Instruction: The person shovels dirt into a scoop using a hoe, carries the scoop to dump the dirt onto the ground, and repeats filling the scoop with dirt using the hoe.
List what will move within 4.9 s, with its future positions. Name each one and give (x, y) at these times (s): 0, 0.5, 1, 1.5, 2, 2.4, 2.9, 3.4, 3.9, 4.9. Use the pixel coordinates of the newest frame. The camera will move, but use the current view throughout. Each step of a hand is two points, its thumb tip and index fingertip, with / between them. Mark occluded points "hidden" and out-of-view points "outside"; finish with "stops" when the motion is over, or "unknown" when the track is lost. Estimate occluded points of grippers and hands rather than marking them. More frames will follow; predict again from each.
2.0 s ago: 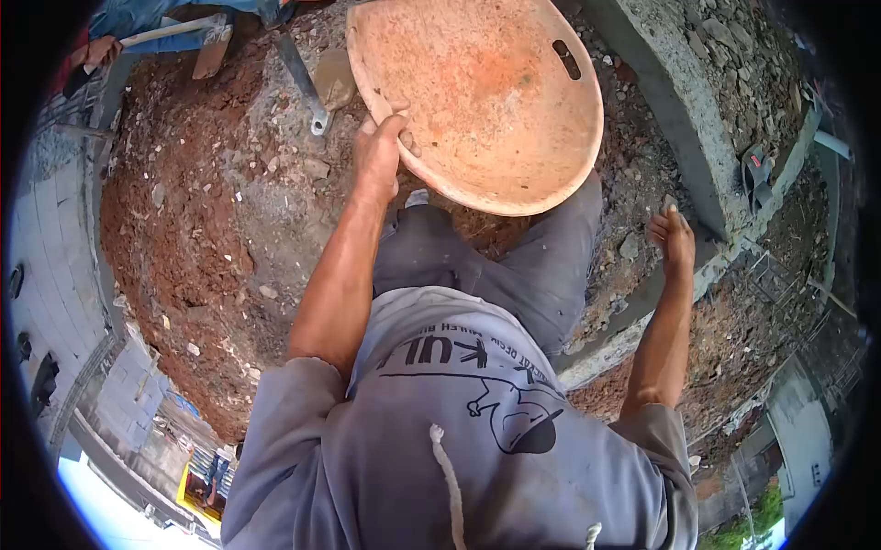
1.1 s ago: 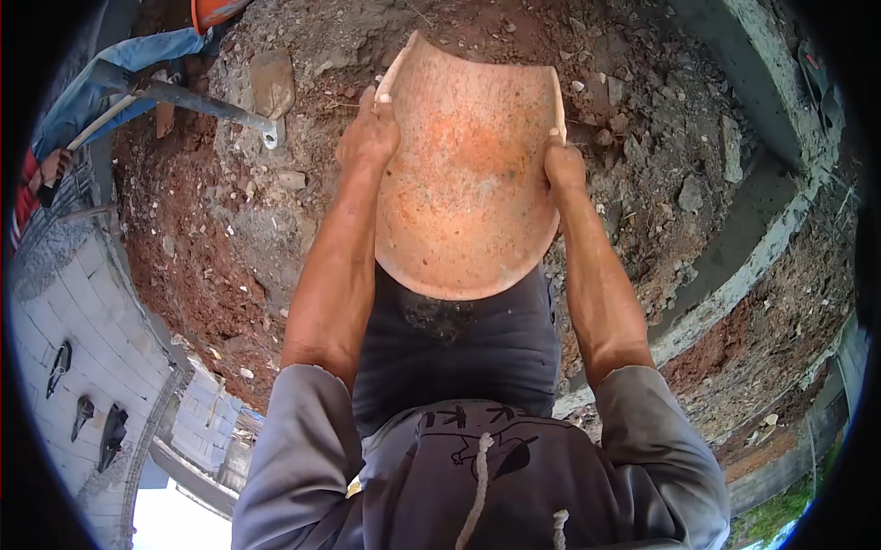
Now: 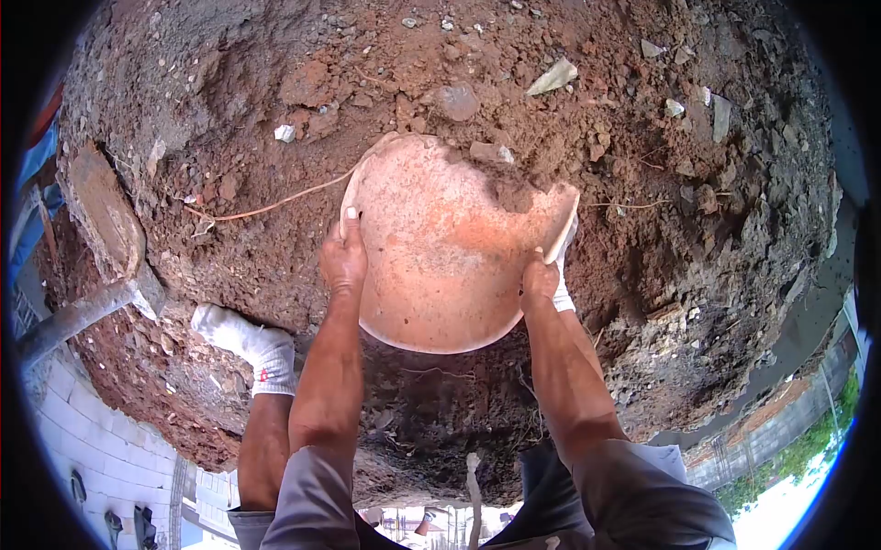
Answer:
faded orange plastic scoop: (447, 247) (454, 299) (446, 285) (439, 298) stops
hoe with gray metal handle: (90, 308) (90, 308) (90, 308) (90, 308) (175, 249) hidden (521, 64) (522, 281) hidden hidden
left hand: (355, 216)/(358, 233) (363, 292)/(376, 304) (346, 264)/(334, 276) (258, 329)/(260, 306) (454, 530)/(392, 413) unknown
right hand: (539, 247)/(534, 262) (532, 279)/(530, 287) (531, 280)/(544, 281) (102, 450)/(82, 435) (111, 447)/(111, 334) unknown

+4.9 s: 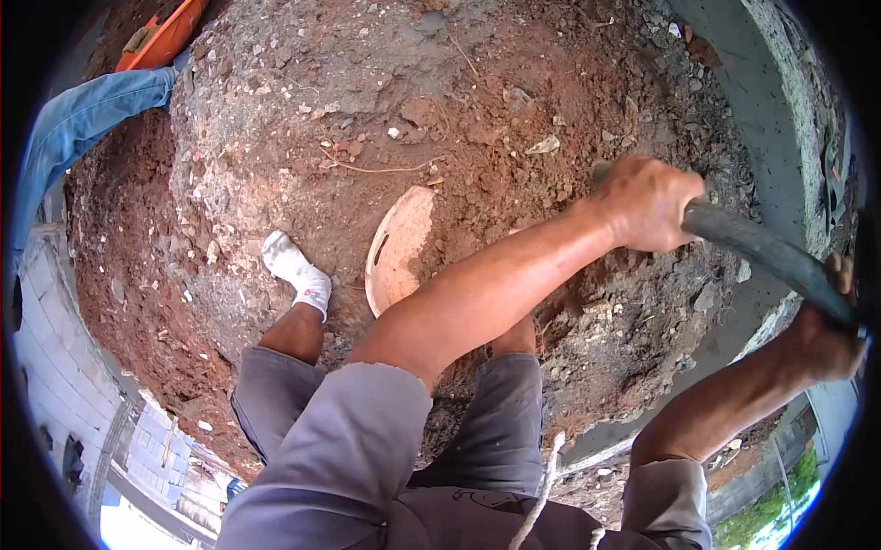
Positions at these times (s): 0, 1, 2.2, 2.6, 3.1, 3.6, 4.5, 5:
hoe with gray metal handle: (815, 282) (464, 291) (480, 164) (553, 251) (464, 172) (475, 258) (547, 131) (510, 297)
left hand: (684, 232)/(669, 219) (464, 386)/(446, 382) (448, 300)/(432, 300) (475, 348)/(461, 342) (439, 266)/(422, 256) (451, 371)/(435, 372) (489, 234)/(480, 234) (453, 379)/(439, 373)

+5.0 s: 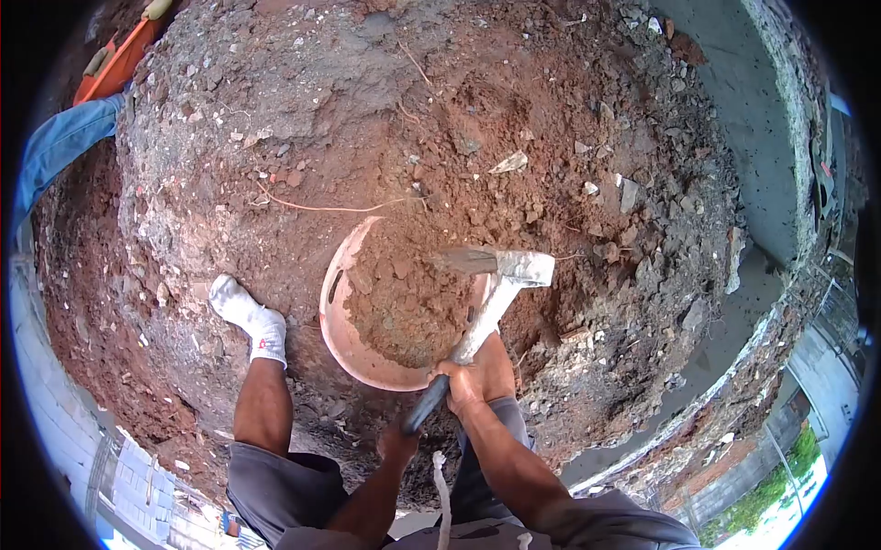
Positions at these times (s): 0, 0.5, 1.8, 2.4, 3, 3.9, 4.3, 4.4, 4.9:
hoe with gray metal handle: (479, 333) (640, 127) (650, 209) (494, 212) (456, 351) (427, 241) (397, 365) (394, 384) (567, 162)
left hand: (423, 423)/(408, 416) (513, 200)/(507, 193) (500, 308)/(489, 284) (425, 326)/(406, 331) (403, 440)/(389, 431) (351, 361)/(333, 350) (344, 462)/(327, 456) (354, 479)/(335, 472) (470, 284)/(453, 285)
right hand: (442, 356)/(446, 350) (579, 106)/(580, 107) (586, 218)/(588, 217) (468, 217)/(468, 220) (418, 372)/(421, 366) (407, 250)/(406, 254) (363, 381)/(363, 380) (365, 398)/(367, 394) (523, 173)/(521, 173)

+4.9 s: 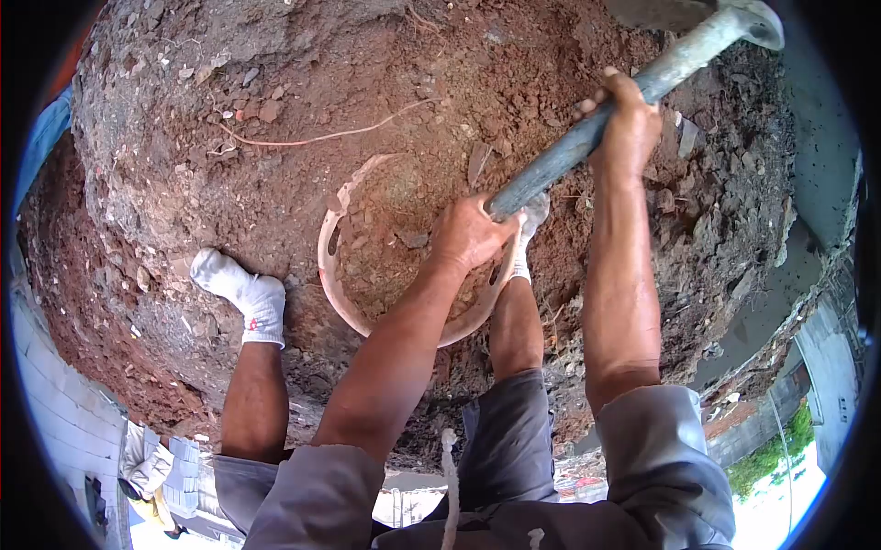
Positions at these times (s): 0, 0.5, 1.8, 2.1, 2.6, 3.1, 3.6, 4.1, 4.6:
faded orange plastic scoop: (406, 250) (406, 250) (406, 250) (406, 250) (406, 250) (406, 250) (406, 250) (422, 247) (422, 241)
hoe with gray metal handle: (647, 88) (461, 146) (455, 150) (472, 209) (524, 200) hidden hidden outside outside
left hand: (512, 235)/(488, 234) (434, 316)/(423, 332) (357, 314)/(327, 302) (378, 383)/(352, 374) (426, 425)/(407, 397) unknown
right hand: (591, 94)/(587, 94) (436, 153)/(440, 159) (429, 154)/(428, 161) (429, 231)/(425, 236) (436, 287)/(433, 281) unknown

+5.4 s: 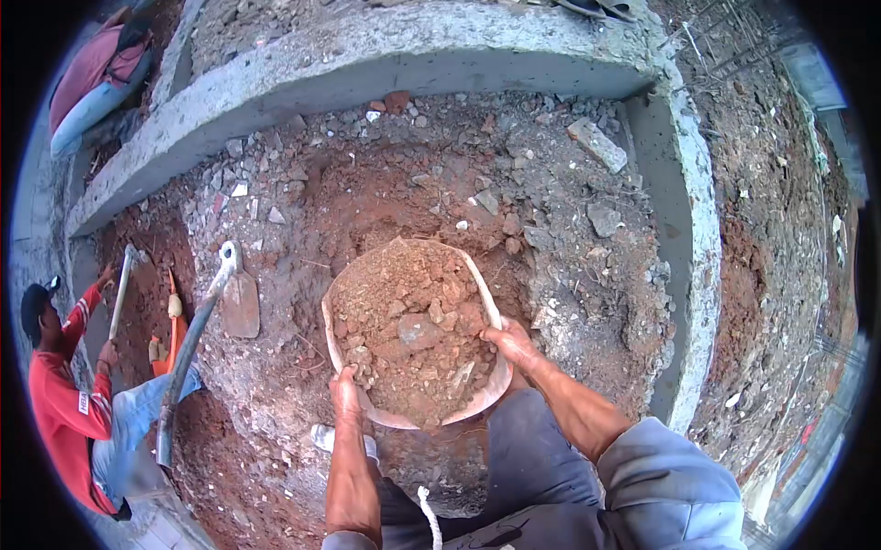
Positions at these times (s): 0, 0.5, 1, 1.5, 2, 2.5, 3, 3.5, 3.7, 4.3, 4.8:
faded orange plastic scoop: (416, 331) (776, 160) hidden hidden hidden hidden hidden hidden hidden hidden outside
left hand: (353, 369)/(356, 370) outside/(504, 113) unknown
right hand: (484, 334)/(483, 329) (808, 145)/(766, 175) unknown

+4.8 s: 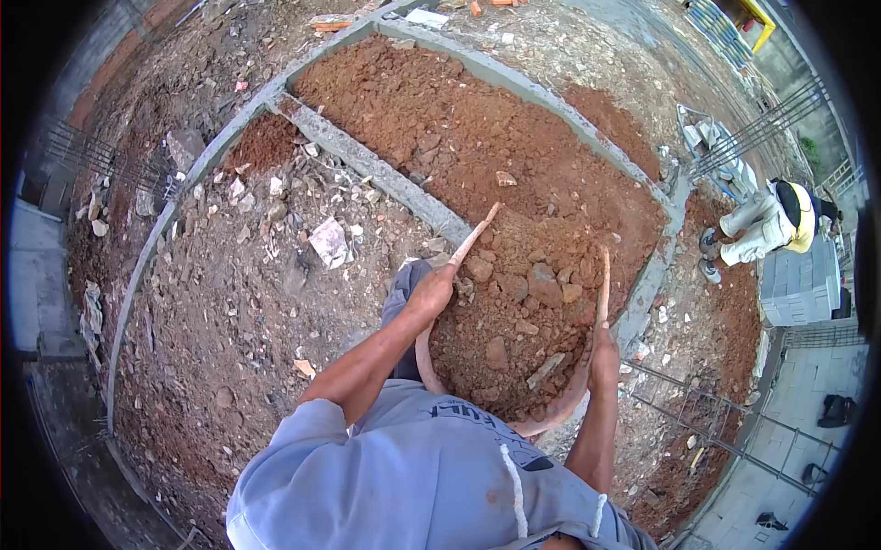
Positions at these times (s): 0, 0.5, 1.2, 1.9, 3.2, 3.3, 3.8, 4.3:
faded orange plastic scoop: (518, 319) (494, 105) (474, 145) (532, 247) (327, 537) (331, 537) outside outside
left hand: (452, 262)/(451, 278) (442, 80)/(443, 95) (425, 105)/(421, 118) (534, 172)/(528, 179) outside outside unknown
right hand: (606, 322)/(590, 330) (566, 102)/(558, 114) (545, 152)/(539, 161) (536, 334)/(533, 336) (304, 534)/(297, 527) (308, 533)/(304, 527) outside outside

